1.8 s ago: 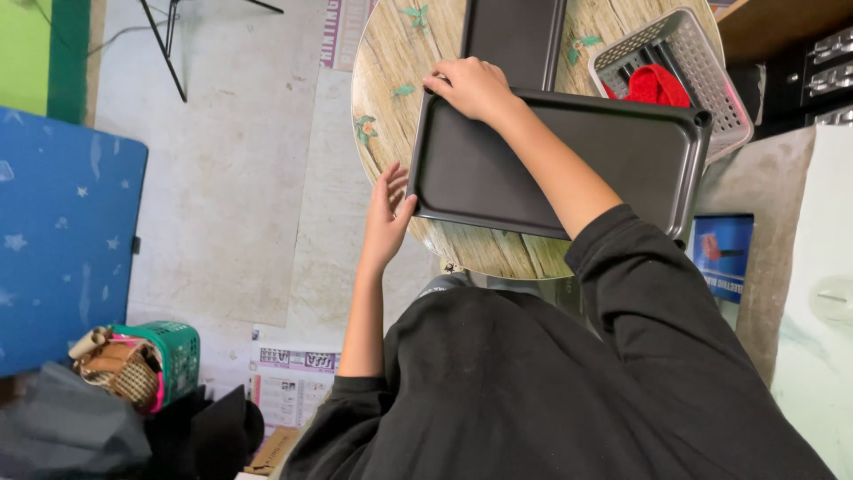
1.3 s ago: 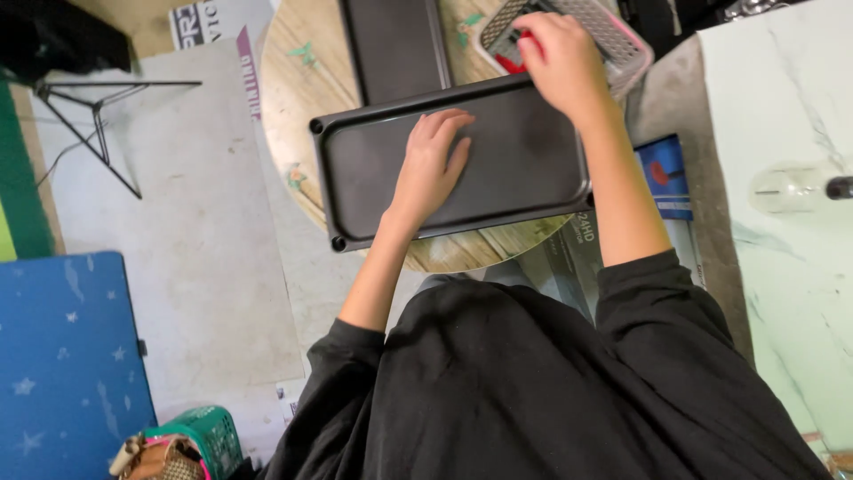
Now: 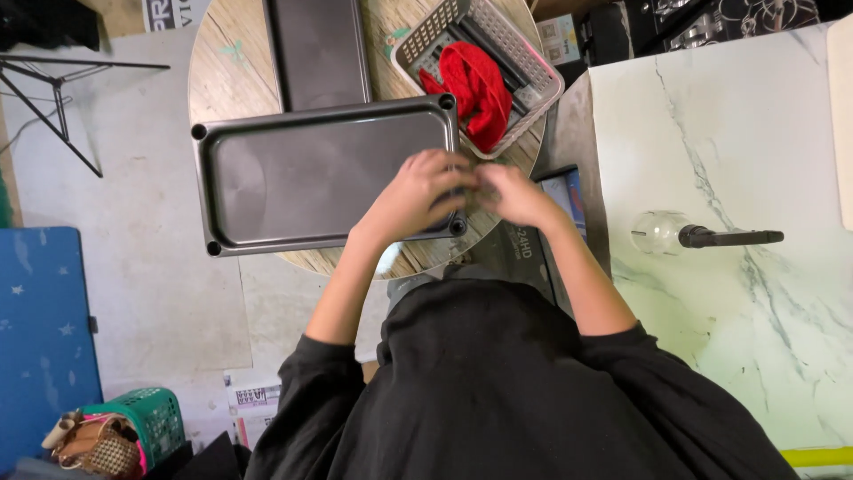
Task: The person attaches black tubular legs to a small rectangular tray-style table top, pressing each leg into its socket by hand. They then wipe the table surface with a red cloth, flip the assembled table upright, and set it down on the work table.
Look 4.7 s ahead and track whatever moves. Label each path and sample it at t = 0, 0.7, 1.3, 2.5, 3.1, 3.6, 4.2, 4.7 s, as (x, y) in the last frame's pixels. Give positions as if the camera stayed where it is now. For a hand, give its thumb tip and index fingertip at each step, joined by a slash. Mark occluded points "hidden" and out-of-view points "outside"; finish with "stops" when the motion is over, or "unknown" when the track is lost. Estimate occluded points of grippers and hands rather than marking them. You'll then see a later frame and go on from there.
black rectangular tray top with corner sockets: (329, 175) (328, 175) (324, 170) (324, 199) (315, 198) (359, 187) (343, 182) (367, 170)
left hand: (459, 195)/(469, 172) (457, 239)/(468, 227) (425, 111)/(426, 81) (432, 99)/(427, 101) (269, 124)/(265, 109) (203, 134)/(219, 127) (193, 133)/(210, 124) (211, 110)/(227, 110)
right hand: (477, 197)/(471, 177) (458, 239)/(457, 213) (437, 82)/(437, 75) (423, 123)/(435, 120) (278, 143)/(285, 139) (241, 162)/(246, 156) (234, 154)/(243, 148) (260, 144)/(266, 141)

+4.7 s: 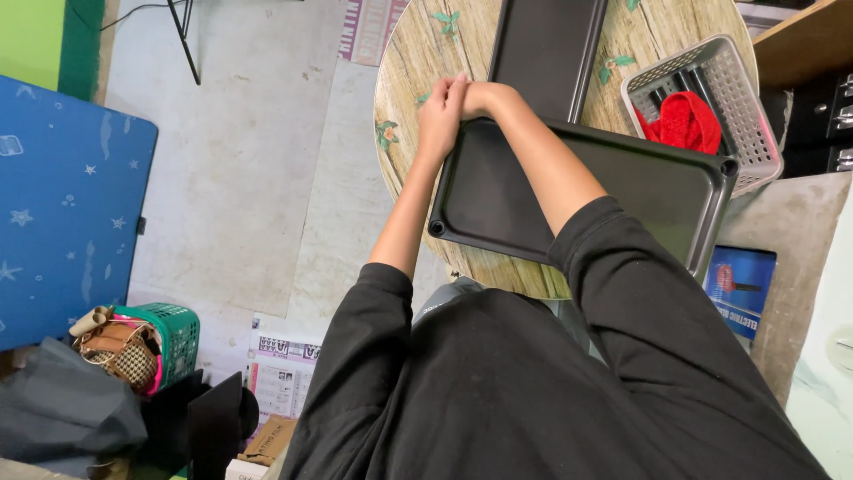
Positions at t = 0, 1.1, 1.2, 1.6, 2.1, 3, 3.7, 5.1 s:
black rectangular tray top with corner sockets: (581, 199) (598, 195) (597, 196) (603, 205) (603, 202) (582, 222) (581, 183) (586, 192)
left hand: (456, 76)/(459, 79) (460, 175)/(452, 147) (473, 198)/(471, 171) (460, 190)/(453, 164) (453, 190)/(451, 186) (637, 277)/(661, 242) (739, 282)/(729, 273) (721, 290)/(729, 274)
right hand: (444, 117)/(446, 115) (419, 226)/(405, 205) (420, 231)/(405, 209) (457, 181)/(446, 161) (456, 187)/(456, 188) (640, 249)/(667, 233) (642, 239)/(654, 227) (649, 247)/(649, 229)

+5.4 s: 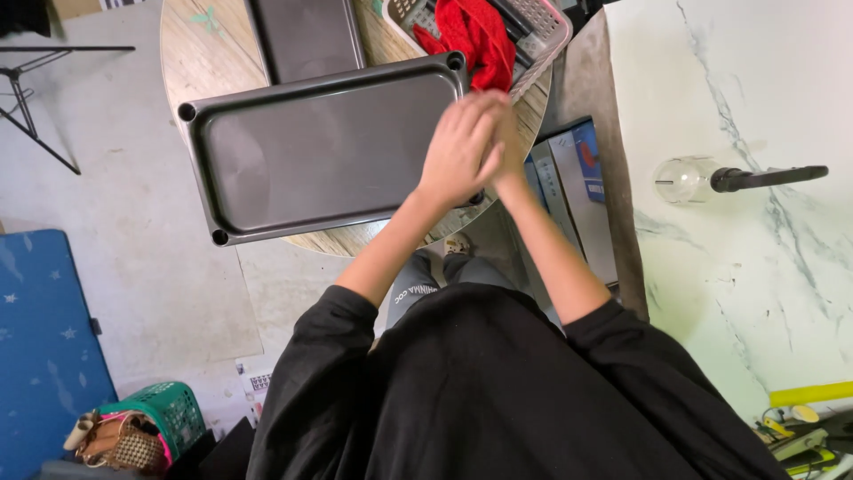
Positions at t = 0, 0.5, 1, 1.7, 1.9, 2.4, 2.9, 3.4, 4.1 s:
black rectangular tray top with corner sockets: (333, 151) (335, 160) (339, 170) (347, 172) (343, 179) (346, 174) (327, 192) (360, 181) (370, 175)
left hand: (502, 151)/(503, 116) (454, 31)/(451, 26) (455, 41)/(447, 37) (460, 45)/(457, 48) (455, 48)/(453, 53) (450, 57)/(440, 50) (267, 118)/(258, 105) (239, 132)/(244, 133) (247, 129)/(241, 107)
right hand: (468, 125)/(480, 103) (431, 63)/(437, 54) (429, 68)/(439, 54) (435, 75)/(440, 75) (437, 80)/(445, 81) (433, 73)/(442, 69) (410, 70)/(432, 93) (155, 144)/(182, 140) (200, 149)/(232, 144)

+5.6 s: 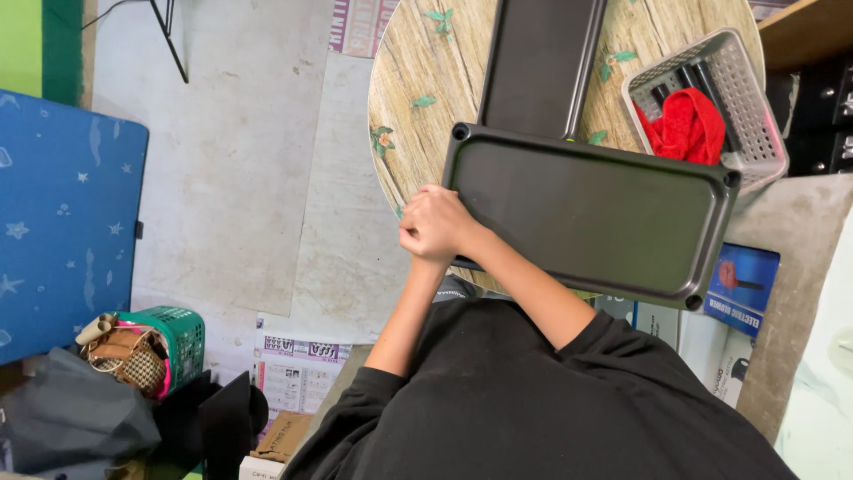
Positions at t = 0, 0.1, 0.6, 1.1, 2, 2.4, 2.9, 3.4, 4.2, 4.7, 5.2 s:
black rectangular tray top with corner sockets: (584, 215) (583, 212) (592, 229) (586, 218) (615, 210) stops
red cloth: (685, 128) (685, 128) (685, 128) (685, 128) (685, 128) (675, 140) (656, 89) (564, 79) (586, 87) stops
bunch of black tubular legs: (693, 83) (693, 83) (693, 83) (693, 83) (693, 83) (693, 83) (693, 83) (693, 83) (686, 116) (661, 135) (674, 139)
left hand: (455, 203)/(448, 195) (453, 200)/(442, 192) (567, 247)/(582, 203) (750, 291)/(762, 255) (798, 211)/(811, 195) (701, 138)/(704, 101) (661, 72)/(659, 63) (548, 59)/(572, 15) (657, 142)/(642, 141) (653, 156)/(630, 159) (674, 128)/(646, 139)
right hand: (407, 235)/(415, 236) (405, 234)/(414, 236) (559, 247)/(567, 227) (687, 262)/(686, 253) (723, 184)/(736, 167) (667, 146)/(672, 138) (693, 92)/(702, 60) (569, 105)/(571, 66) (669, 160)/(716, 103) (652, 162)/(688, 124) (650, 165)/(687, 135)

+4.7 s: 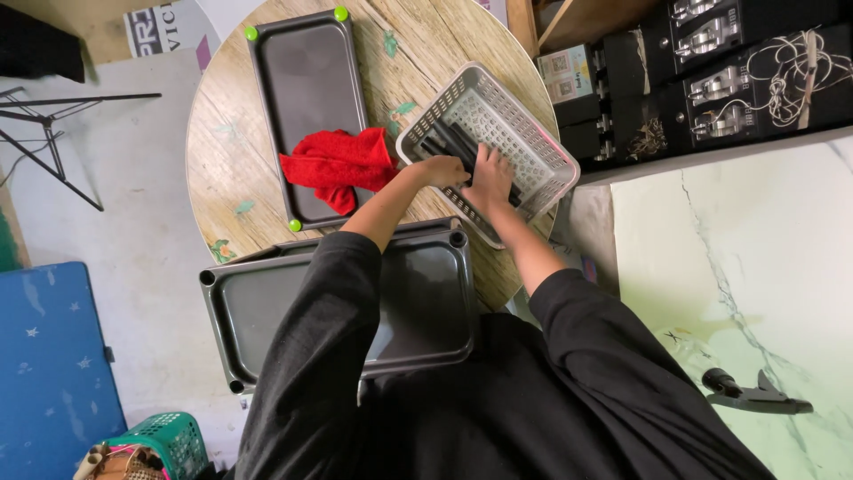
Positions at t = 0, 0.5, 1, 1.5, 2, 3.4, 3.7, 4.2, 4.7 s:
black rectangular tray top with corner sockets: (341, 307) (341, 307) (341, 307) (341, 307) (341, 307) (383, 304) (392, 311) (386, 321) (387, 319)
black tubular leg: hidden hidden hidden hidden (234, 333) (141, 340) (100, 383) (147, 358) (150, 356)
bunch of black tubular legs: (467, 160) (469, 169) (371, 192) (296, 338) (306, 365) stops
left hand: (470, 179)/(458, 183) (466, 157)/(454, 168) (377, 162)/(386, 136) (312, 314)/(288, 294) (281, 345)/(215, 336) (248, 277)/(226, 257) (256, 283)/(243, 267) (254, 292)/(238, 272) (256, 291)/(238, 272)
right hand: (466, 189)/(485, 144) (463, 195)/(488, 154) (380, 217)/(393, 157) (330, 329)/(313, 296) (305, 315)/(295, 290) (194, 315)/(176, 298) (140, 347)/(157, 332) (168, 316)/(193, 317) (169, 296)/(197, 309)

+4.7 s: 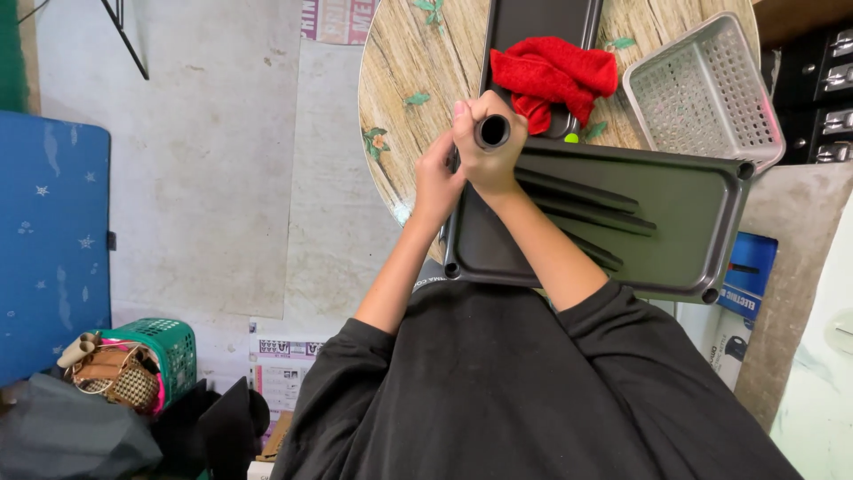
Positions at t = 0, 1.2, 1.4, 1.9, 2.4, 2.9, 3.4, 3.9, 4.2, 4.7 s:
black rectangular tray top with corner sockets: (596, 219) (592, 218) (592, 221) (590, 221) (578, 215) (585, 226) (582, 219) stops
black tubular leg: (478, 143) (469, 140) (472, 137) (464, 139) (455, 130) stops
black tubular leg: hidden hidden hidden (571, 195) (551, 190) (547, 191) (465, 278) (440, 302) (436, 288) (435, 299)
left hand: (473, 155)/(464, 128) (469, 154)/(460, 131) (471, 154)/(457, 146) (468, 148)/(456, 124) (456, 143)/(443, 126) (453, 251)/(431, 209) (452, 275)/(441, 237) (441, 272)/(438, 249) (437, 267)/(434, 254) (440, 269)/(435, 256)
right hand: (455, 107)/(473, 132) (448, 114)/(466, 134) (444, 142)/(473, 140) (443, 104)/(462, 125) (497, 192)/(507, 166) (523, 190)/(540, 163) (460, 253)/(470, 255) (417, 301)/(433, 293) (409, 301)/(433, 297) (409, 282)/(426, 286)

